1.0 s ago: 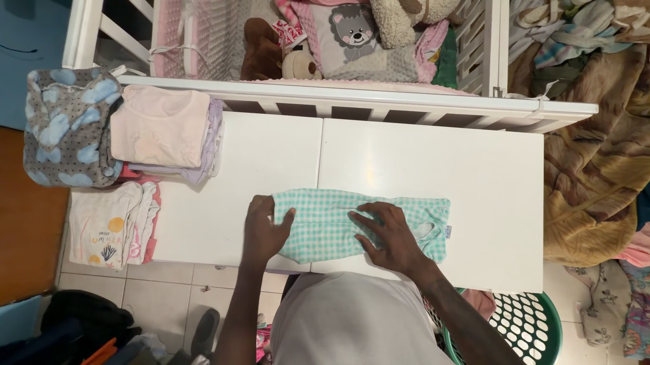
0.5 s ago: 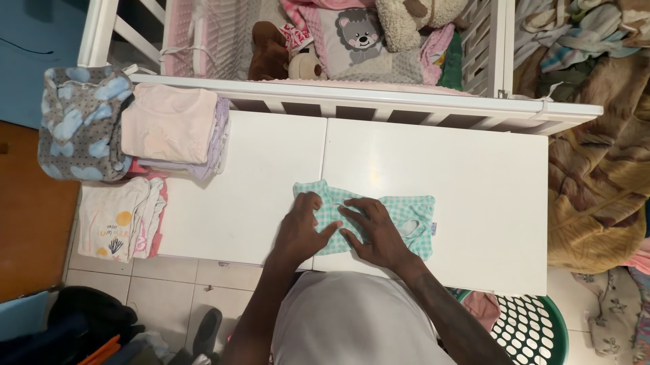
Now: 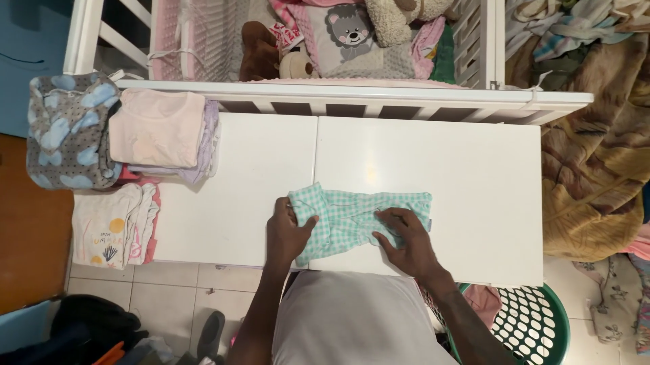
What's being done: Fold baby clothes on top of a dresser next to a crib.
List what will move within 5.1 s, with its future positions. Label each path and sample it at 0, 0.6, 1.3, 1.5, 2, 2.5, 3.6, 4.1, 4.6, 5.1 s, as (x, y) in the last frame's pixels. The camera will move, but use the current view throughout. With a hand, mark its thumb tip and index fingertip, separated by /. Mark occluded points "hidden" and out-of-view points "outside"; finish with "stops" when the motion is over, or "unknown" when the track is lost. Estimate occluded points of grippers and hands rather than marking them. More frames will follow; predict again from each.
mint green gingham baby garment: (357, 220) (351, 217) (354, 212) (349, 213) (351, 215) (362, 222) (335, 236) (265, 244) (215, 242) (188, 243)
left hand: (317, 216)/(292, 202) (332, 221)/(325, 192) (366, 260)/(376, 227) (361, 247)/(376, 230) (368, 257)/(384, 238) (352, 211)/(327, 199) (314, 240)/(291, 225) (212, 243)/(208, 241) (180, 235)/(176, 231) (159, 229)/(162, 228)
right hand: (375, 238)/(376, 214) (377, 231)/(377, 210) (384, 195)/(387, 176) (375, 195)/(374, 191) (386, 207)/(389, 198) (369, 245)/(370, 233) (357, 226)/(339, 211) (292, 226)/(277, 221) (219, 229)/(224, 217) (187, 232)/(198, 218)

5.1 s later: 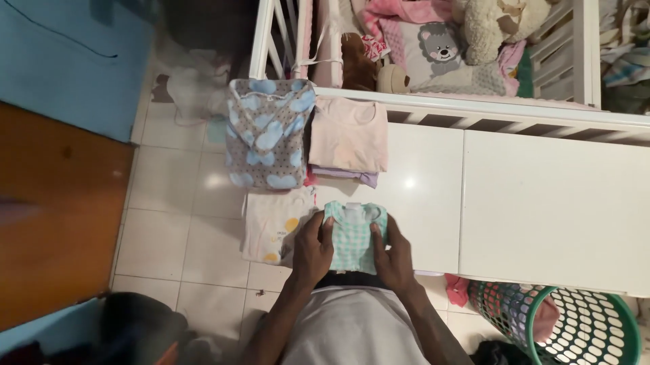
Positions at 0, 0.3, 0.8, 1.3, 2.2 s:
mint green gingham baby garment: (354, 236) (362, 193) (351, 160) (349, 149) (357, 158)
left hand: (333, 219)/(330, 219) (332, 171)/(330, 169) (324, 141)/(322, 129) (353, 157)/(344, 130) (347, 159)/(335, 133)
right hand: (373, 226)/(371, 214) (393, 181)/(397, 171) (381, 149)/(388, 132) (355, 155)/(360, 130) (392, 160)/(389, 135)

